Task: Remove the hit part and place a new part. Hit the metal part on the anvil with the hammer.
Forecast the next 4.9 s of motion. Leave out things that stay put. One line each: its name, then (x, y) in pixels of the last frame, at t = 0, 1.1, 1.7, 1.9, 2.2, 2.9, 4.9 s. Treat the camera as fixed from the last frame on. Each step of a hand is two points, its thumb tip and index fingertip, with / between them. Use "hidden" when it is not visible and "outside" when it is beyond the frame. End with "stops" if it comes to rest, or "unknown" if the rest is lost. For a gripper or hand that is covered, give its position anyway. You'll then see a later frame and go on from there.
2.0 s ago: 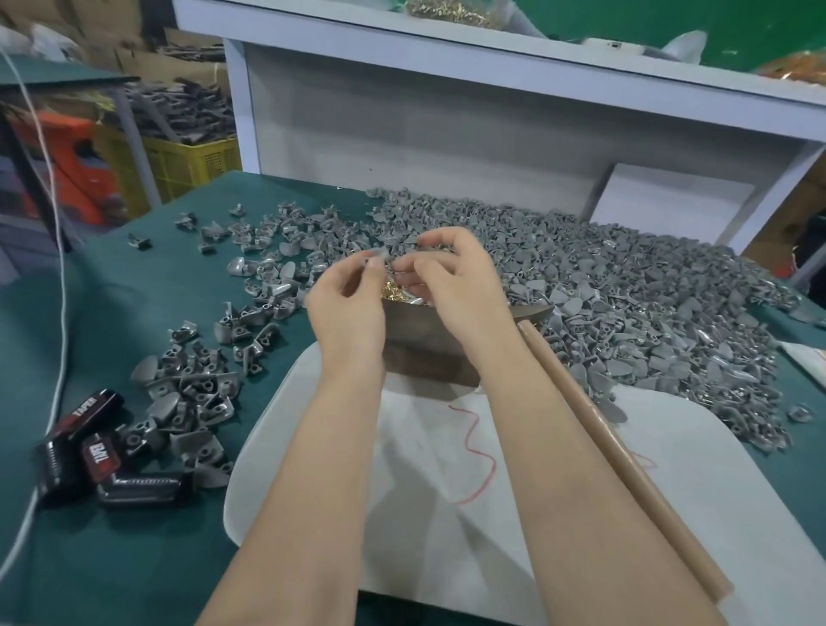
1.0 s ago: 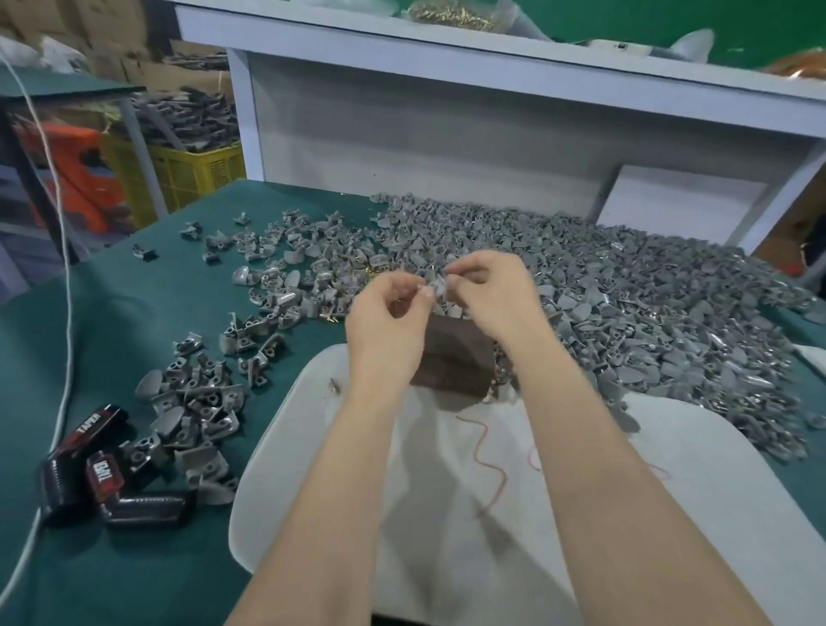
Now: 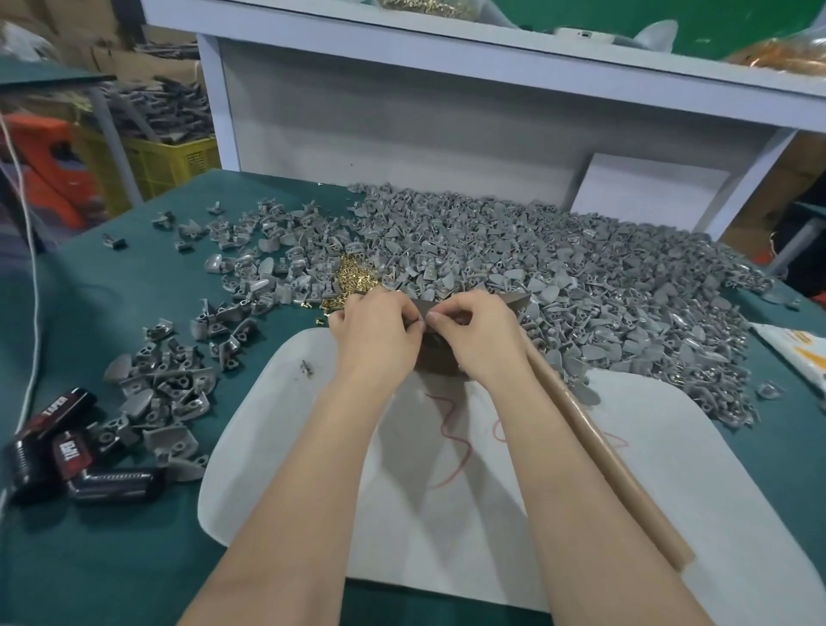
wooden-handled hammer: (576, 418) (576, 418) (576, 418) (576, 418) (531, 361) (547, 335) (528, 383)
left hand: (420, 312)/(420, 318) (415, 313)/(419, 316) (413, 314)/(418, 317) (419, 312)/(420, 320) (414, 312)/(416, 323) (411, 310)/(415, 324) (325, 220)/(323, 192)
right hand: (428, 315)/(425, 317) (430, 312)/(426, 320) (432, 311)/(429, 316) (481, 296)/(486, 290) (512, 345)/(524, 358) (489, 295)/(479, 242) unknown

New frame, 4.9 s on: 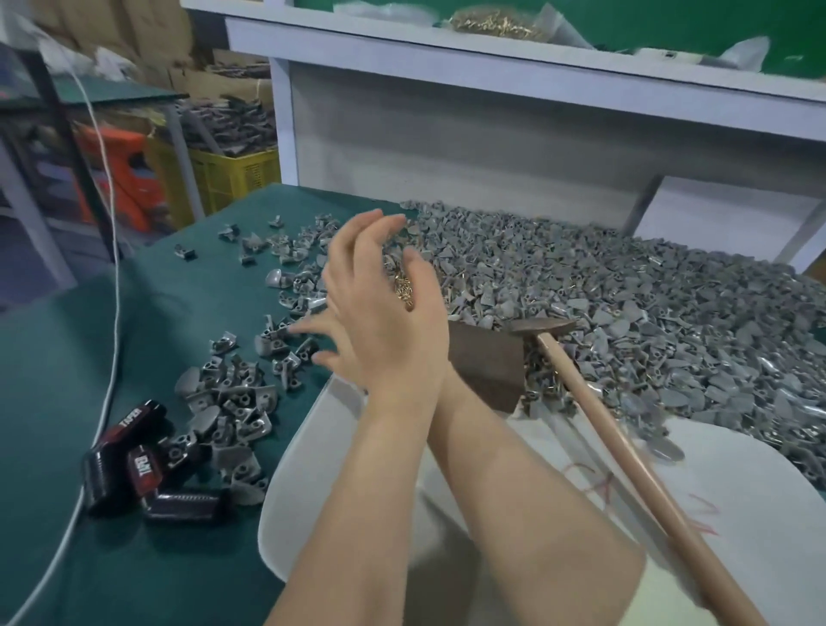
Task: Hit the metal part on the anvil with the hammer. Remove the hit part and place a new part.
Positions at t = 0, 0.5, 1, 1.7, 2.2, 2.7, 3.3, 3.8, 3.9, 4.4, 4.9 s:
small gray metal part: hidden (439, 268) (478, 290) (340, 274) (472, 314) (476, 332) (480, 353) stops
left hand: (402, 248)/(401, 220) (423, 277)/(420, 251) (460, 282)/(463, 285) (324, 273)/(328, 274) (473, 316)/(473, 315) (440, 305)/(435, 307) (466, 340)/(468, 337) (448, 343)/(460, 345) (445, 347)/(457, 345) (464, 338)/(465, 342) (459, 337)/(465, 342)

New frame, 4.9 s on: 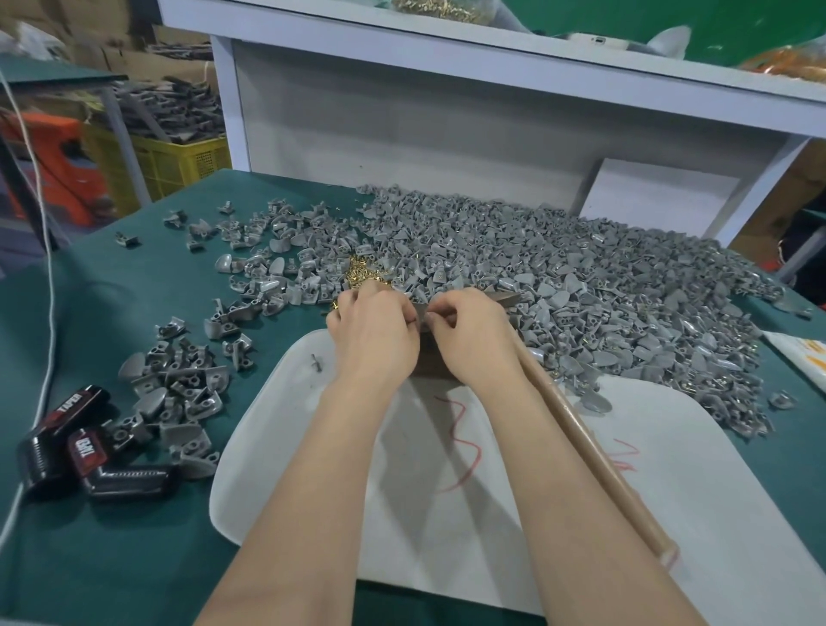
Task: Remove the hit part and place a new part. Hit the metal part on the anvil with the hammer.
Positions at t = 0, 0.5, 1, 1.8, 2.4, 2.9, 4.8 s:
wooden-handled hammer: (565, 417) (565, 417) (534, 360) (551, 341) (553, 327) (550, 360) hidden
left hand: (408, 311)/(414, 316) (409, 310)/(413, 314) (415, 311)/(415, 316) (407, 311)/(409, 317) (409, 311)/(411, 322) (407, 313)/(409, 320) (364, 247)/(365, 222)
right hand: (430, 313)/(423, 316) (431, 306)/(425, 311) (502, 313)/(511, 323) (496, 303)/(489, 262) (509, 291)/(504, 239) (487, 319)/(475, 282) (388, 266)/(390, 241)

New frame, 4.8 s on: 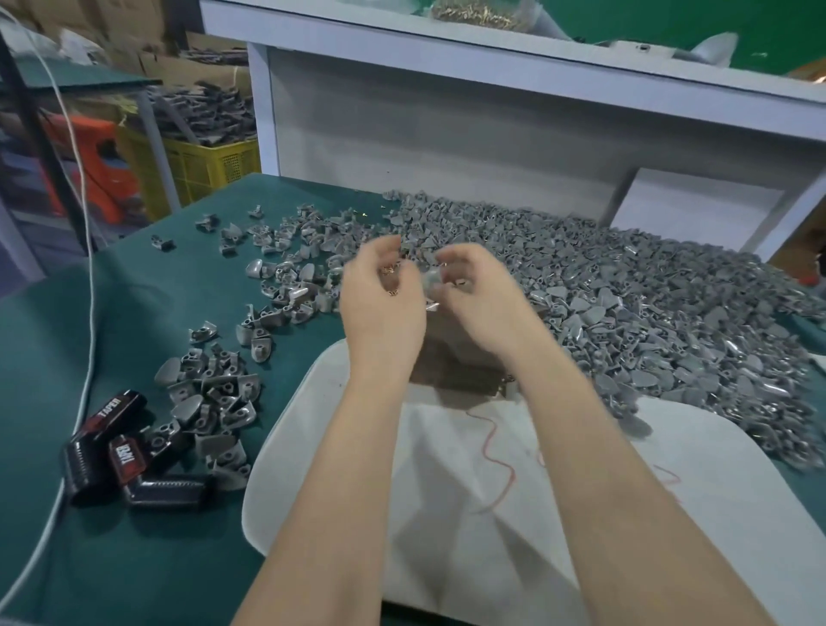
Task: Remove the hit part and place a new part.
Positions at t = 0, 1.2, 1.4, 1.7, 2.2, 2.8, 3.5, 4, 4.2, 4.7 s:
small gray metal part: (431, 276) (369, 255) (336, 249) (333, 246) (442, 276) (472, 340) (473, 339) (469, 339) stops
left hand: (402, 259)/(403, 233) (372, 258)/(367, 254) (330, 257)/(325, 258) (322, 253)/(323, 257) (432, 268)/(434, 275) (461, 326)/(462, 327) (459, 329)/(464, 327) (459, 328)/(467, 330) (453, 328)/(464, 330) (442, 335)/(463, 337)
right hand: (424, 278)/(426, 252) (424, 274)/(415, 268) (344, 290)/(348, 302) (343, 294)/(347, 318) (450, 276)/(442, 273) (524, 359)/(517, 359) (495, 328)/(476, 322) (479, 331)/(472, 331) stops

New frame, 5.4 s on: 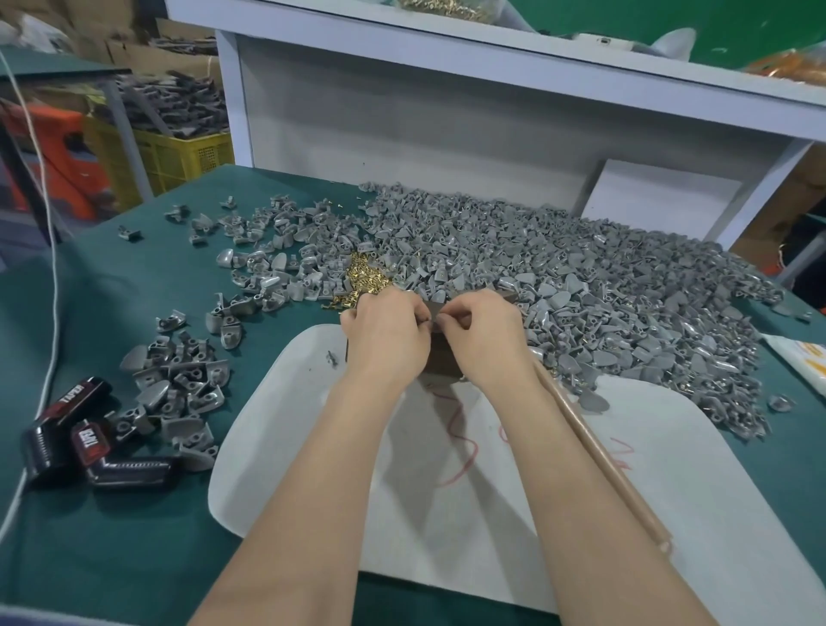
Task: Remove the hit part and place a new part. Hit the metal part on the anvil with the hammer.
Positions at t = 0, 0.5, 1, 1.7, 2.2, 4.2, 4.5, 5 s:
wooden-handled hammer: (567, 412) (567, 412) (541, 375) (571, 364) (572, 339) hidden hidden (551, 402)
small gray metal part: hidden hidden hidden hidden hidden (406, 260) (434, 282) (428, 319)
tiny brass pin: (428, 386) (428, 386) (428, 386) (428, 386) (428, 386) (428, 386) (428, 386) (437, 339)
left hand: (423, 312)/(429, 315) (423, 311)/(429, 314) (424, 311)/(430, 317) (413, 311)/(418, 314) (412, 312)/(420, 317) (397, 251)/(398, 237) (425, 294)/(425, 289) (413, 306)/(416, 308)
right hand: (441, 314)/(436, 316) (443, 310)/(435, 318) (508, 354)/(526, 367) (517, 327)/(501, 285) (529, 314)/(519, 263) (403, 264)/(404, 260) (449, 301)/(436, 270) (438, 378)/(424, 371)

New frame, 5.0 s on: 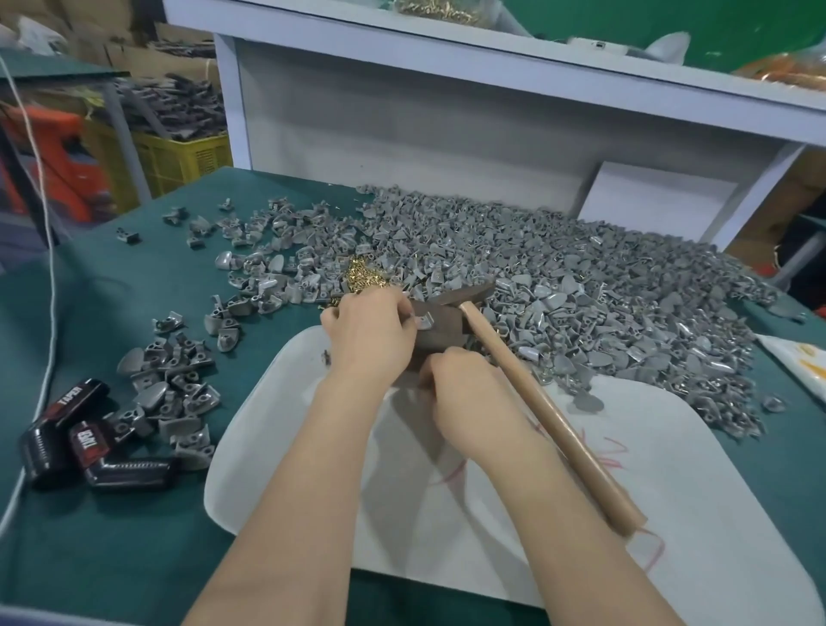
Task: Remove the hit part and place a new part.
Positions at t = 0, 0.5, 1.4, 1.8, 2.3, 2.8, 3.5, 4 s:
tiny brass pin: (434, 340) (443, 293) hidden hidden hidden hidden hidden hidden
right hand: (435, 378)/(421, 372) (449, 300)/(437, 290) (430, 312)/(425, 316) (430, 308)/(428, 313) (430, 307)/(424, 313) (427, 314)/(423, 311) (431, 314)/(427, 319) (432, 313)/(428, 321)

